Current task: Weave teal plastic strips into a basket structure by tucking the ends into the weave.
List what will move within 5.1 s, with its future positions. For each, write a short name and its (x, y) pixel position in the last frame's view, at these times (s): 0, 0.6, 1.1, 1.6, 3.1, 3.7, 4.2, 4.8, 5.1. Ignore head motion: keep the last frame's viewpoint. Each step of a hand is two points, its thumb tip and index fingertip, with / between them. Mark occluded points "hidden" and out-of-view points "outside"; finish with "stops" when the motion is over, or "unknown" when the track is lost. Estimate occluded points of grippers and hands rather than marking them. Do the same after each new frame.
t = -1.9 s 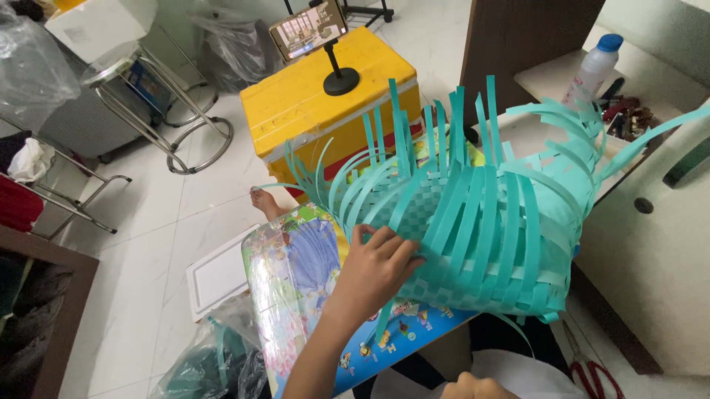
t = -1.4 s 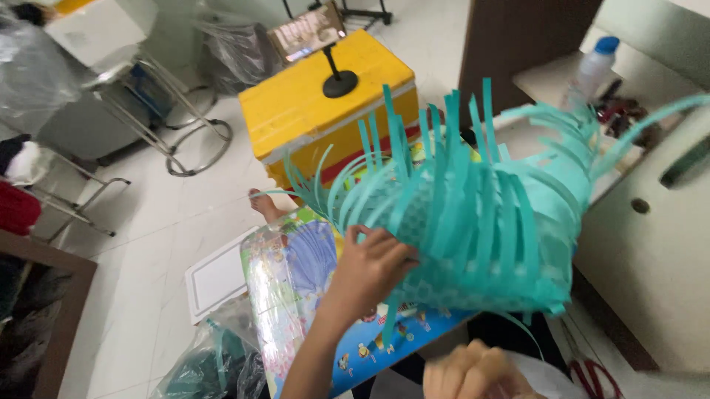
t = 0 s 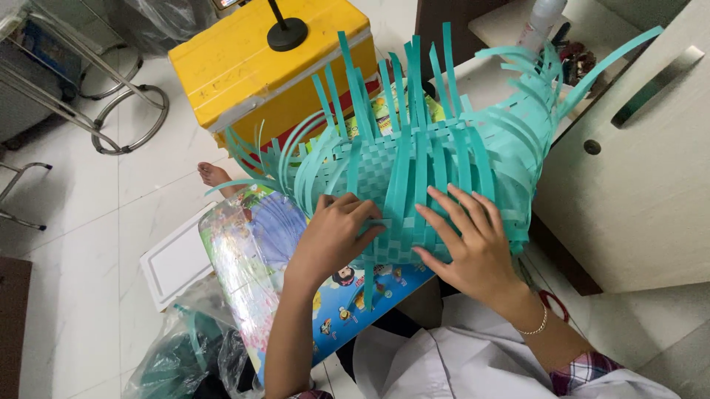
teal woven plastic basket: (419, 183) (419, 185) (420, 186) (415, 188) (412, 189) (410, 188) stops
left hand: (377, 228)/(376, 222) (388, 241)/(384, 219) (398, 247)/(388, 220) (391, 243)/(401, 203) (379, 240)/(382, 187) (376, 239)/(380, 190) (377, 234)/(367, 219) (367, 237)/(366, 227) (366, 236)/(374, 219)
right hand: (416, 244)/(415, 206) (421, 234)/(419, 209) (415, 233)/(416, 215) (411, 234)/(414, 221) (484, 253)/(502, 206) (482, 258)/(492, 228) (476, 251)/(486, 222) (490, 232)/(489, 213) (465, 257)/(481, 213)

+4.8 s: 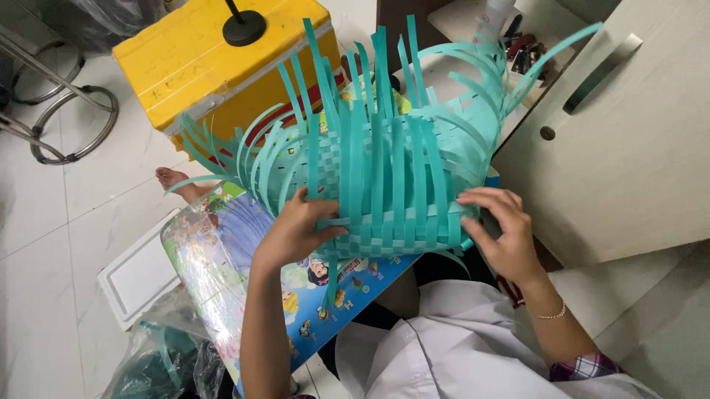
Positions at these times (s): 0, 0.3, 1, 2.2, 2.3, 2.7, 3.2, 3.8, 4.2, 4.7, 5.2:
left hand: (341, 234)/(339, 224) (340, 232)/(347, 214) (338, 242)/(339, 167) (331, 255)/(331, 207) (331, 254)/(332, 208) (332, 247)/(331, 208) (332, 240)/(333, 201) (333, 234)/(333, 206) (327, 232)/(322, 234) (323, 235)/(320, 236) (354, 202)/(307, 151)
right hand: (461, 220)/(460, 201) (440, 246)/(452, 202) (438, 239)/(445, 213) (434, 238)/(438, 212) (434, 240)/(436, 213) (432, 238)/(441, 219) (427, 238)/(439, 221) (431, 237)/(440, 222) (432, 235)/(441, 218) stops

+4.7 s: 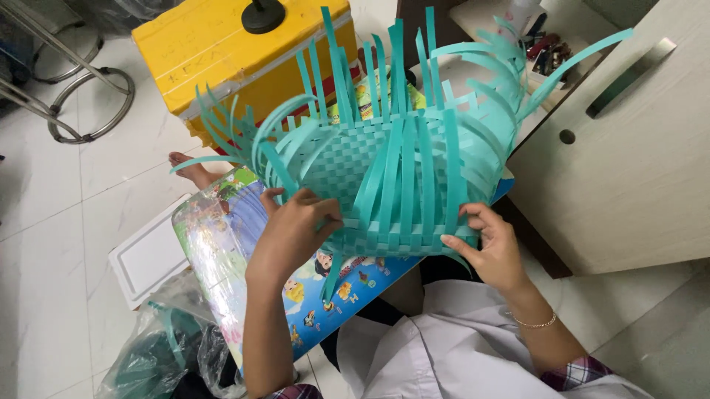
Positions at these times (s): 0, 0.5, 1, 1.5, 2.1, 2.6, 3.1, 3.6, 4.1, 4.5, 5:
left hand: (337, 228)/(334, 228) (372, 196)/(328, 143) (398, 202)/(342, 157) (393, 239)/(372, 200) (386, 257)/(371, 228) (385, 256)/(369, 231) (387, 255)/(368, 229) stops
right hand: (448, 238)/(459, 218) (449, 238)/(458, 215) (444, 228)/(456, 208) (443, 233)/(456, 211) (477, 184)/(464, 173) (477, 189)/(472, 192) (498, 197)/(493, 187) (489, 198)/(472, 183) (454, 199)/(478, 209) (476, 211)/(474, 211) (481, 175)/(468, 198)

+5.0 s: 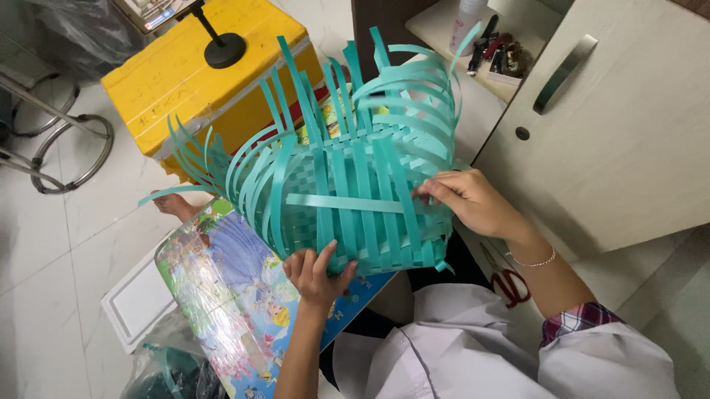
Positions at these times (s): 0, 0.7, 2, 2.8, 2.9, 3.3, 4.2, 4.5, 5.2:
left hand: (356, 264)/(334, 244) (359, 265)/(329, 263) (351, 263)/(322, 254) (356, 263)/(325, 263) (357, 264)/(325, 264) (356, 267)/(325, 269) (355, 267)/(327, 272) (356, 269)/(328, 273) (358, 269)/(333, 269)
right hand: (425, 183)/(419, 205) (431, 224)/(416, 229) (373, 243)/(368, 229) (378, 229)/(371, 239) (383, 224)/(369, 225) (403, 217)/(390, 207) (389, 212)/(377, 214) (378, 222)/(387, 211) (381, 241)/(398, 242)

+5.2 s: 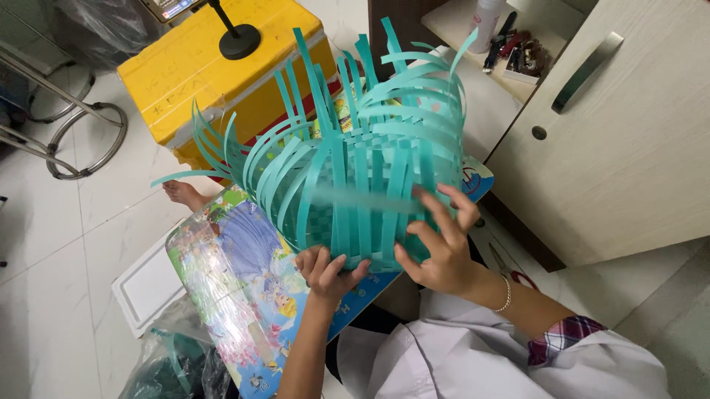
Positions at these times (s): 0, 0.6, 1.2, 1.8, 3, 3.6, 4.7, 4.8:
left hand: (368, 262)/(344, 261) (366, 261)/(340, 259) (366, 260)/(339, 261) (367, 261)/(339, 260) (362, 254)/(359, 237) (360, 255)/(356, 244) stops
right hand: (394, 235)/(411, 236) (403, 249)/(417, 254) (392, 216)/(400, 203) (387, 203)/(393, 174) (422, 246)/(425, 239) (364, 215)/(360, 199) (364, 217)/(375, 218) (364, 217)/(377, 222)

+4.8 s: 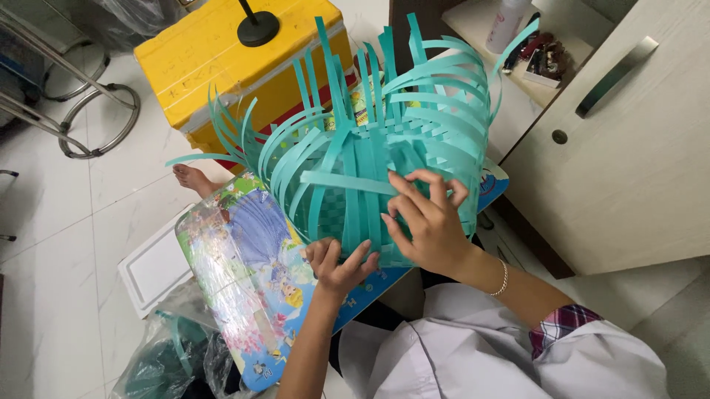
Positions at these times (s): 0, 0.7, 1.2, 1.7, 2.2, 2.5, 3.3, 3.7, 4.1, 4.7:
left hand: (374, 252)/(370, 243) (378, 255)/(369, 245) (380, 256)/(367, 248) (378, 254)/(364, 247) (378, 252)/(363, 244) (379, 253)/(370, 239) (376, 252)/(364, 239) (375, 254)/(365, 260) (375, 250)/(362, 256) (354, 258)/(356, 251)
right hand: (383, 212)/(396, 218) (383, 226)/(391, 187) (390, 192)/(396, 212) (390, 203)/(389, 201) (407, 206)/(407, 209) (393, 222)/(398, 229) (363, 229)/(352, 201) (366, 214)/(359, 182) (365, 215)/(361, 188) (360, 225)/(376, 224)

